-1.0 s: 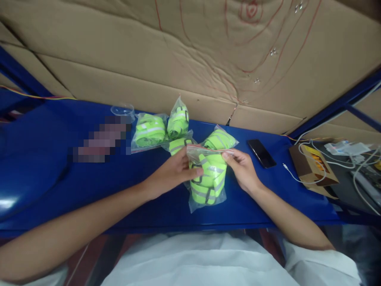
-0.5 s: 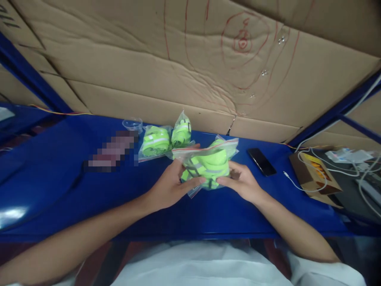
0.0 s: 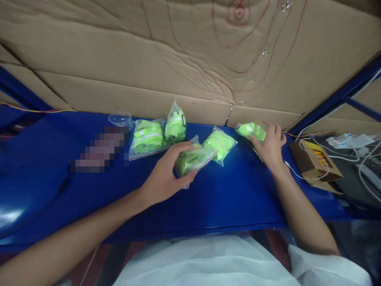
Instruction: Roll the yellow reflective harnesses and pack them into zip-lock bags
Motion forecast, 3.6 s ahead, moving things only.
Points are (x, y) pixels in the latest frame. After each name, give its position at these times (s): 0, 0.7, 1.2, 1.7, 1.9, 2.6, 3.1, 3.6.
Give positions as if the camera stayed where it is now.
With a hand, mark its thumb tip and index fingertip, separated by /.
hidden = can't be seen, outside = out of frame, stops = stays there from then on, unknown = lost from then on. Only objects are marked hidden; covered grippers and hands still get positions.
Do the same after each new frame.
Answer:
zip-lock bag with yellow reflective harness: (192, 160) (194, 156) (194, 158) (190, 157) (191, 156) (193, 158) (189, 163) (197, 166)
left hand: (195, 170)/(196, 151) (196, 176)/(199, 174) (198, 176)/(199, 170) (201, 179)/(200, 182) (203, 179)/(200, 178) (201, 183)/(198, 184) (179, 160)/(177, 165) (197, 181)/(198, 156)
right hand: (252, 134)/(261, 123) (218, 158)/(222, 157) (210, 169)/(209, 171) (202, 177)/(204, 180) (203, 176)/(204, 180) (203, 181)/(200, 185) (207, 177)/(208, 183) (208, 174)/(212, 177)

